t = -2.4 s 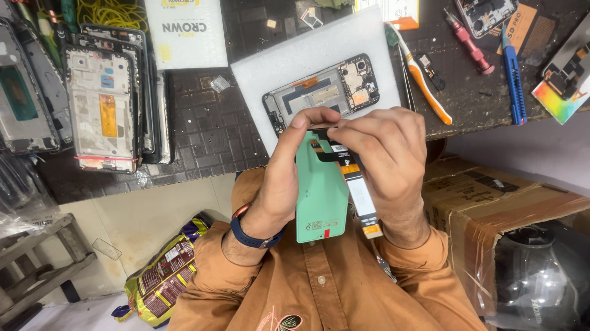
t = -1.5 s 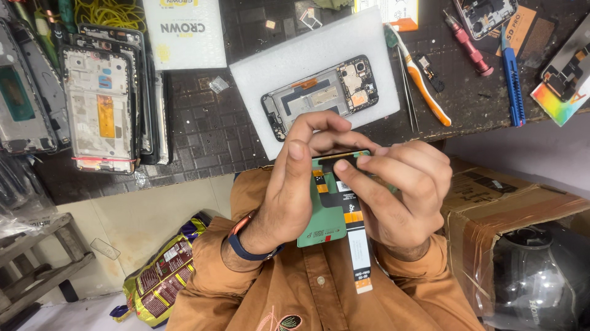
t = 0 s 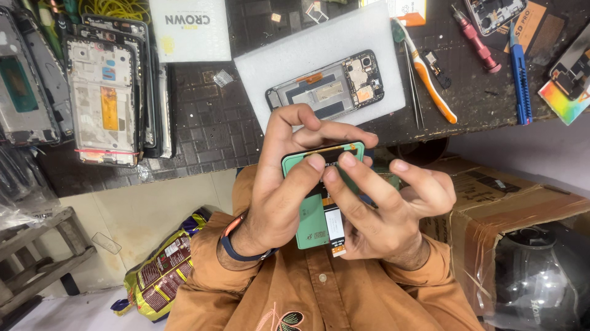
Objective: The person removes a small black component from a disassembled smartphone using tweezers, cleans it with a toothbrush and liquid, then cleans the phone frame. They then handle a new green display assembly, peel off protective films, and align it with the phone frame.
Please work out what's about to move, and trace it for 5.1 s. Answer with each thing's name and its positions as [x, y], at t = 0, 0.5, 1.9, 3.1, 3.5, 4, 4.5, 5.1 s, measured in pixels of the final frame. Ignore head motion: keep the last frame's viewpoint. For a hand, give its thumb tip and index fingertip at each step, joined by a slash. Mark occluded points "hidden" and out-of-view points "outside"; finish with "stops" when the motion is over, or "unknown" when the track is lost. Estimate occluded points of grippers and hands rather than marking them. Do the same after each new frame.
green display assembly: [323, 195] [319, 194] [379, 166] [394, 154] [389, 150] [385, 148] [366, 159] [322, 142]
small film with red pull tab: hidden hidden [411, 132] [420, 140] [409, 140] [416, 132] [437, 131] [471, 108]
left hand: [314, 155]/[316, 127] [306, 157]/[309, 121] [336, 159]/[372, 168] [349, 179]/[366, 164] [352, 178]/[360, 158] [346, 179]/[356, 158] [317, 158]/[364, 162] [275, 145]/[348, 146]
right hand: [325, 203]/[328, 170] [344, 221]/[329, 169] [405, 139]/[422, 121] [436, 137]/[471, 120] [406, 141]/[446, 134] [416, 131]/[422, 135] [445, 127]/[448, 128] [532, 88]/[536, 86]

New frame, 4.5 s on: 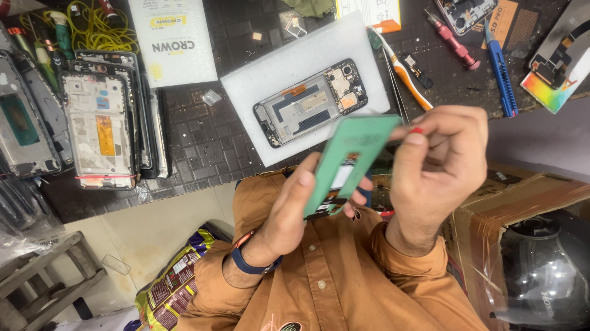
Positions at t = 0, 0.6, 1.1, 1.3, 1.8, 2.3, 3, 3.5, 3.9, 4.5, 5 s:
green display assembly: [348, 164] [305, 151] [317, 155] [327, 158] [361, 161] [421, 170] [465, 164] [436, 150] [438, 133] [431, 132] [382, 138]
disassembled black phone frame: [310, 103] [310, 103] [310, 103] [310, 103] [310, 103] [310, 103] [310, 103] [322, 95] [327, 88] [294, 96] [305, 124]
small film with red pull tab: [416, 131] [451, 105] [474, 89] stops
left hand: [299, 166]/[349, 166] [258, 157]/[331, 152] [275, 170]/[321, 138] [286, 171]/[330, 145] [311, 187]/[337, 139] [382, 236]/[373, 136] [311, 145]/[294, 67] [336, 129]/[329, 65] [337, 116]/[325, 48] [308, 147]/[293, 53] [310, 172]/[309, 90]
right hand: [421, 127]/[423, 128] [510, 81]/[513, 79] [458, 113]/[474, 103] [392, 192]/[370, 171] [394, 195]/[357, 163] [434, 205]/[401, 164] [468, 201]/[422, 159] [434, 192]/[418, 140] [424, 180]/[434, 128] [414, 191]/[447, 120] [376, 192]/[409, 126]

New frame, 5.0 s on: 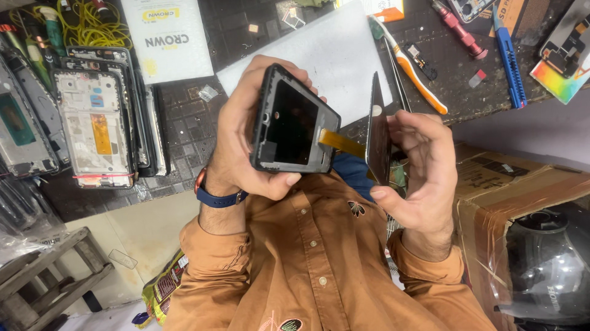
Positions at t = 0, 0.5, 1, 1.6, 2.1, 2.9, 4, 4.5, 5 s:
green display assembly: [377, 133] [363, 136] [378, 137] [373, 115] [382, 94] [377, 84] [374, 102] stops
disassembled black phone frame: [295, 121] [307, 128] [318, 133] [322, 105] [332, 82] [318, 52] [300, 63] [289, 63] [289, 64]
left hand: [300, 171]/[297, 85] [309, 178]/[307, 95] [314, 184]/[316, 100] [310, 154]/[321, 75] [316, 137]/[308, 47] [292, 101]/[296, 62] [295, 114]/[273, 70] [292, 113]/[242, 53] [297, 117]/[240, 59]
right hand: [371, 190]/[405, 119] [361, 190]/[395, 118] [353, 195]/[383, 112] [340, 161]/[370, 92] [339, 142]/[374, 73] [326, 124]/[371, 62] [321, 135]/[362, 73] stops

